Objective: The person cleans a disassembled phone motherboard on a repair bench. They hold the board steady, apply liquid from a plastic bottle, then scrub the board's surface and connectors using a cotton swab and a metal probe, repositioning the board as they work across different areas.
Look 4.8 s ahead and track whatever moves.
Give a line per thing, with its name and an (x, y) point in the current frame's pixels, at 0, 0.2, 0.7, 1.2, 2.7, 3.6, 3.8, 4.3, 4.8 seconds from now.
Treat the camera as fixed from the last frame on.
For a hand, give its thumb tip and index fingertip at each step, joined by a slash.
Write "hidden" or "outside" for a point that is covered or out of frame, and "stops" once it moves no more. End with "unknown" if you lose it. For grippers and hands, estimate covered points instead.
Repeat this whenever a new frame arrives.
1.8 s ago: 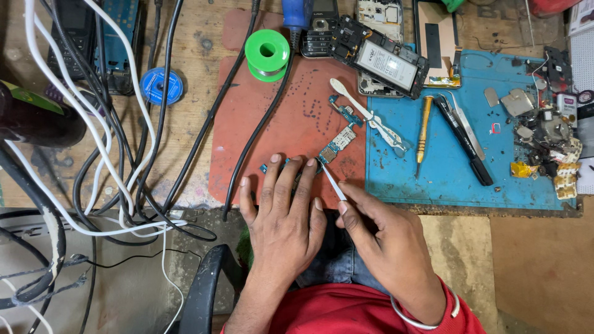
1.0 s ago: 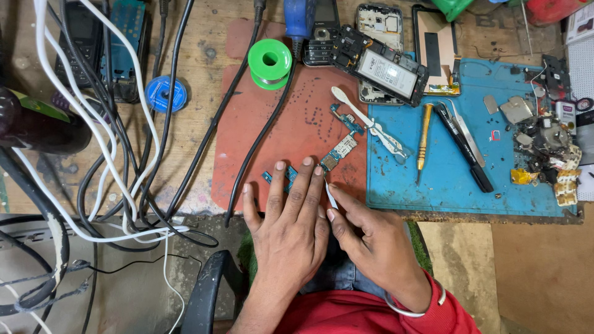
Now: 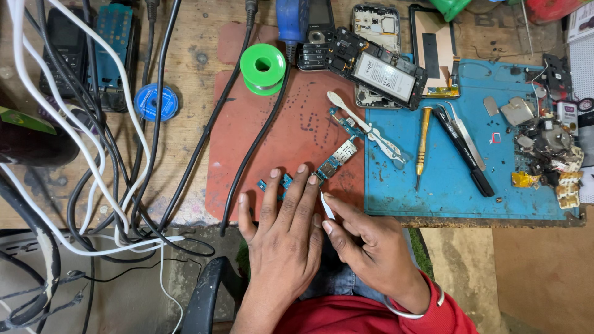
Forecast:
flat metal scalpel probe: (330, 214) (330, 215) (326, 205) hidden (321, 219) (397, 194) (406, 199) (467, 188) (470, 176)
small black shield sticker: hidden hidden (313, 179) (313, 179) (303, 198) (338, 188) (352, 194) (413, 179) hidden
left hand: (316, 219)/(310, 177) (316, 218)/(310, 178) (314, 217)/(298, 175) (298, 203)/(277, 177) (299, 204)/(288, 179) (302, 199)/(288, 175) stops
right hand: (329, 227)/(326, 193) (329, 228)/(327, 193) (330, 226)/(325, 195) (319, 196)/(329, 180) (301, 215)/(311, 198) (346, 194)/(354, 188) (360, 201)/(368, 193) (417, 178)/(427, 162) (569, 171)/(567, 165)

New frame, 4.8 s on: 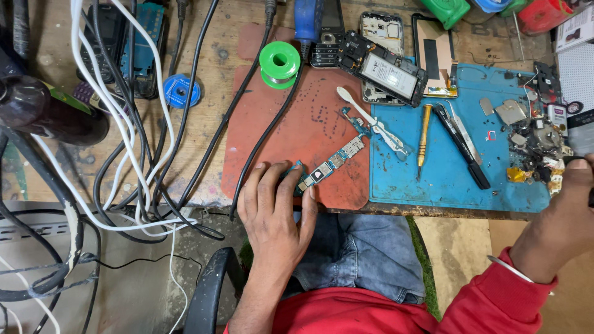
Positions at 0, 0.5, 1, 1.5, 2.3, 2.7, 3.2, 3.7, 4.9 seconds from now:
flat metal scalpel probe: (470, 169) (473, 158) (476, 147) (430, 186) (358, 218) (355, 224) (351, 227) stops
right hand: (564, 171)/(562, 164) (582, 173)/(571, 157) (476, 168)/(489, 141) (393, 189)/(391, 178) (341, 204)/(345, 188) (339, 207)/(347, 202) (333, 210)/(344, 205) (328, 211)/(340, 206) (327, 213)/(341, 208)

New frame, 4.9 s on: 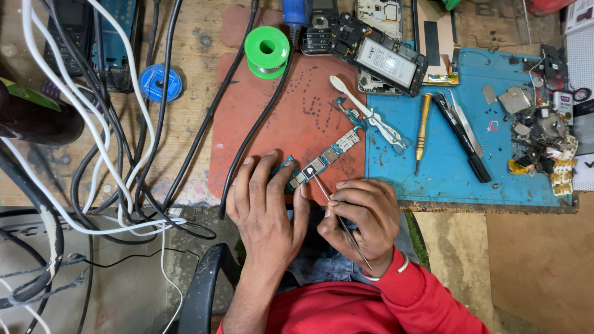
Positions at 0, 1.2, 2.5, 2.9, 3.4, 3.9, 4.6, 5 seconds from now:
flat metal scalpel probe: (343, 223) (344, 220) (348, 220) (344, 220) (343, 221) (349, 221) (349, 219) (437, 235)
small white thermal pad: (310, 170) (310, 170) (310, 169) (310, 169) (307, 172) (309, 172) (312, 172) (405, 174)
right hand: (322, 209)/(336, 204) (322, 206)/(335, 199) (328, 202)/(340, 199) (321, 206)/(335, 197) (320, 208)/(334, 200) (325, 208)/(337, 200) (328, 204)/(341, 199) (423, 214)/(435, 208)

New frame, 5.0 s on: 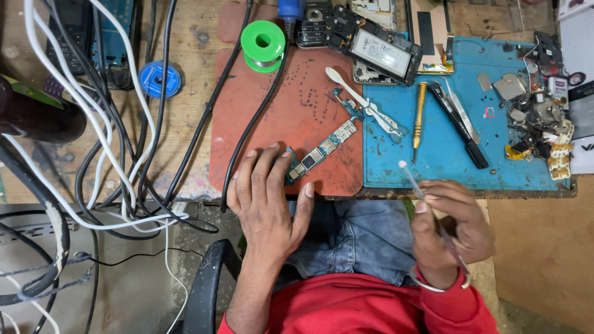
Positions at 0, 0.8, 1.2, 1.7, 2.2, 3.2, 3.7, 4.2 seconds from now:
flat metal scalpel probe: (436, 223) (559, 235) (559, 237) (570, 238) (573, 228) (583, 218) (551, 187) (490, 133)
small white thermal pad: (402, 164) (545, 182) (547, 186) (571, 192) hidden hidden hidden hidden
right hand: (421, 203)/(433, 197) (548, 219)/(557, 217) (543, 226)/(553, 220) (559, 235)/(561, 225) (567, 222)/(566, 210) (570, 222)/(575, 214) (540, 187)/(553, 178) (477, 147)/(474, 124)

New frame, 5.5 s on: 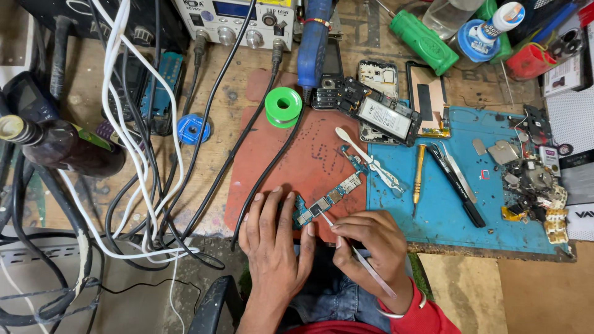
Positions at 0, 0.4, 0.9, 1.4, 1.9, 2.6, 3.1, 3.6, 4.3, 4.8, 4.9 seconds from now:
flat metal scalpel probe: (358, 255) (352, 261) (355, 257) (358, 254) (357, 259) (373, 248) (384, 231) (399, 198) (406, 255) (398, 261) (396, 262)
white toothbrush: (368, 158) (368, 158) (368, 158) (368, 158) (368, 158) (368, 158) (368, 158) (369, 160) (367, 223) (364, 228) (363, 229)
right hand: (338, 238)/(341, 226) (334, 238)/(342, 234) (332, 241)/(342, 234) (334, 239)/(343, 232) (336, 239)/(345, 234) (347, 235)/(352, 222) (365, 220)/(362, 207) (383, 181)/(396, 184) (377, 235)/(399, 247) (366, 244)/(392, 257) (363, 247)/(389, 261)

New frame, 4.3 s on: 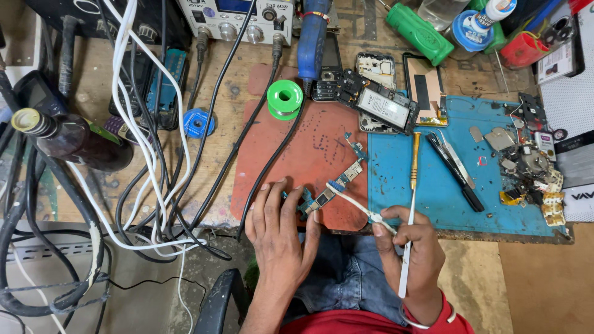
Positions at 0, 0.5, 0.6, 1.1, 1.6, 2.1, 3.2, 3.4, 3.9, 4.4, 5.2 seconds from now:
flat metal scalpel probe: (408, 243) (401, 249) (399, 249) (396, 262) (385, 264) (377, 264) (386, 250) (372, 240) (378, 253) (365, 243) (381, 255)
white toothbrush: (369, 213) (367, 218) (366, 219) (359, 231) (354, 237) (347, 235) (363, 223) (350, 215) (352, 231) (344, 221) (353, 233)
right hand: (379, 225)/(401, 235) (369, 233)/(396, 245) (366, 236)/(392, 249) (366, 240)/(388, 252) (354, 243)/(381, 256) (352, 239)/(376, 253) (354, 234)/(377, 247) (346, 231)/(367, 239) (344, 238)/(359, 236) stops

